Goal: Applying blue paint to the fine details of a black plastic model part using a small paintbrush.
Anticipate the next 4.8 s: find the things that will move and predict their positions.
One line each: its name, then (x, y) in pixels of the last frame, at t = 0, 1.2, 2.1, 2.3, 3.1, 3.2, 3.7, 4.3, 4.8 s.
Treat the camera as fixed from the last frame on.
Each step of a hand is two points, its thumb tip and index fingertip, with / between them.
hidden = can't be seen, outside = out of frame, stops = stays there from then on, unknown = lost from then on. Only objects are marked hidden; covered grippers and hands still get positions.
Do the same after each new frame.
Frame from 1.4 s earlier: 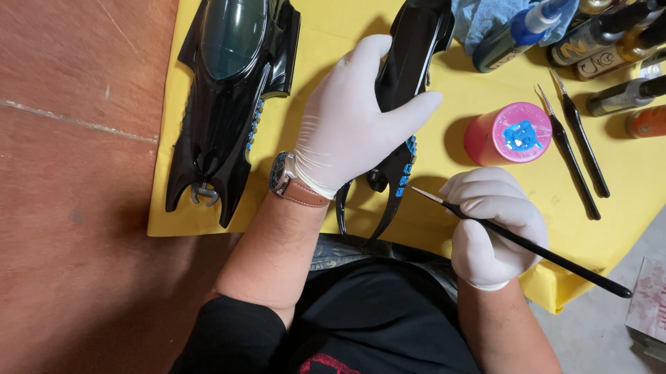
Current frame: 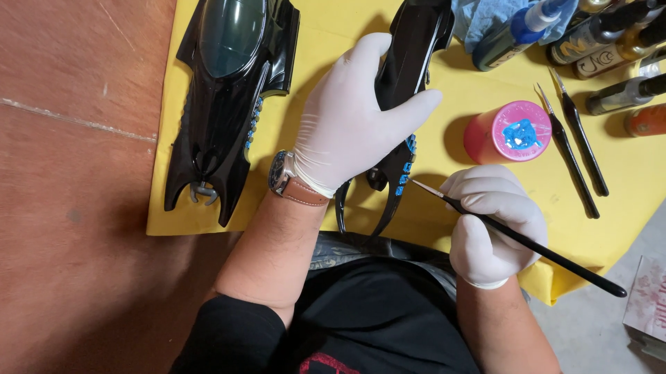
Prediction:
slim black model part with blue details: (398, 102) (401, 83) (396, 107) (398, 108) (405, 123) (406, 126) (410, 126) (412, 87) (412, 94)
long black fine-tip paintbrush: (517, 237) (567, 236) (572, 240) (573, 240) (655, 230) (654, 231) (640, 228) (626, 239) (540, 242)
left hand: (432, 97)/(399, 69) (427, 82)/(413, 70) (408, 72)/(419, 45) (409, 77)/(416, 46) (427, 87)/(422, 55) (430, 89)/(423, 60) (436, 89)/(425, 60) (436, 88)/(420, 72) (444, 92)/(416, 70)
right hand: (464, 212)/(469, 206) (517, 223)/(525, 212) (520, 224)/(526, 212) (523, 223)/(528, 214) (593, 193)/(617, 190) (590, 190)/(612, 191) (582, 187)/(595, 184) (588, 213)/(603, 210) (487, 210)/(497, 207)

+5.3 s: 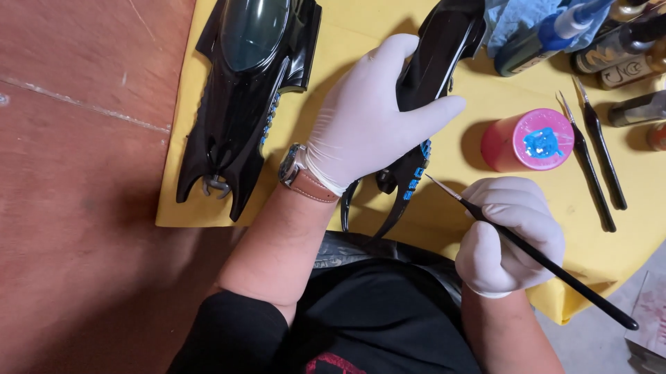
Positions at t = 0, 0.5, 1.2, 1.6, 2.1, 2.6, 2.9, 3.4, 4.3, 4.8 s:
slim black model part with blue details: (419, 102) (419, 102) (419, 102) (419, 102) (419, 102) (419, 102) (419, 102) (421, 103) (421, 122) (423, 122)
long black fine-tip paintbrush: (531, 250) (526, 249) (523, 250) (523, 251) (524, 252) (525, 252) (530, 251) (551, 257) (636, 261) (540, 263)
left hand: (457, 104)/(425, 85) (456, 105)/(427, 78) (457, 105)/(426, 80) (457, 106)/(423, 82) (457, 106)/(424, 83) (456, 105)/(425, 83) (457, 105)/(423, 82) (458, 102)/(428, 78) (437, 91)/(444, 71) (448, 93)/(441, 68)
right hand: (484, 219)/(491, 211) (481, 217)/(489, 212) (478, 217)/(486, 209) (477, 219)/(483, 211) (476, 220)/(483, 212) (476, 220)/(482, 212) (481, 218)/(488, 213) (497, 224)/(510, 222) (588, 231)/(602, 219) (490, 232)/(495, 228)

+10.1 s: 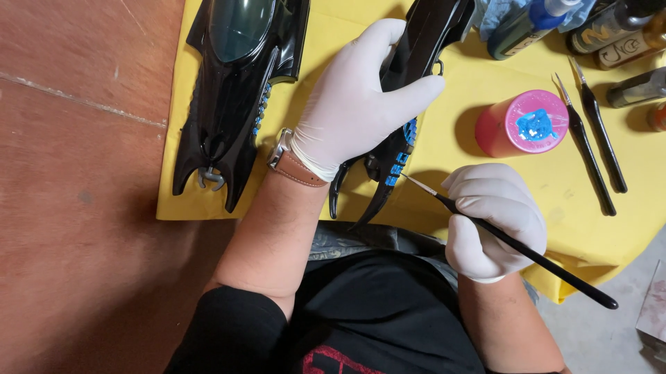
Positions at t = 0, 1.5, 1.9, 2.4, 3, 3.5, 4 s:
slim black model part with blue details: (407, 118) (403, 86) (400, 84) (407, 86) stops
long black fine-tip paintbrush: (509, 240) (580, 229) (582, 229) (533, 228) (520, 223) stops
left hand: (433, 84)/(419, 64) (415, 50)/(421, 23) (410, 47)/(414, 12) (422, 53)/(427, 20) (421, 55)/(429, 34) stops
right hand: (457, 210)/(465, 205) (517, 217)/(520, 207) (525, 219)/(527, 207) (478, 208)/(486, 200) (463, 202)/(473, 192) stops

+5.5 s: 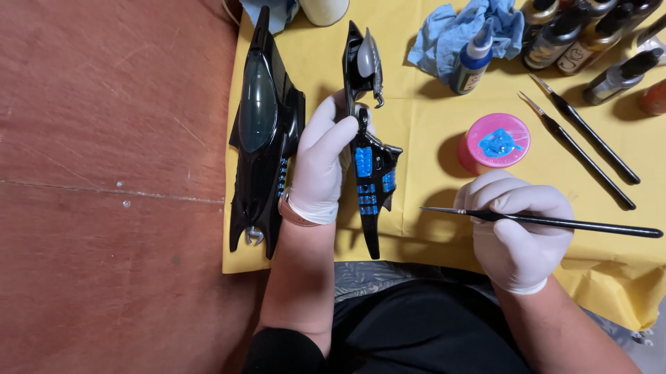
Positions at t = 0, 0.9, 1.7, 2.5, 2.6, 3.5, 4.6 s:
slim black model part with blue details: (364, 140) (352, 128) (348, 139) (351, 139) (350, 139) (344, 143) (346, 144)
long black fine-tip paintbrush: (540, 220) outside (543, 44) (629, 10) (623, 39) (450, 31) (610, 189)
left hand: (356, 122)/(364, 93) (338, 116)/(340, 90) (341, 126)/(338, 85) (339, 124)/(342, 90) (339, 123)/(342, 88) (328, 125)/(337, 92) (328, 130)/(325, 91)
right hand: (497, 223)/(499, 213) (636, 209)/(640, 199) (520, 51)/(512, 35) (582, 21)/(563, 9) (551, 41)/(538, 26) (434, 23)/(432, 35) (598, 216)/(617, 167)

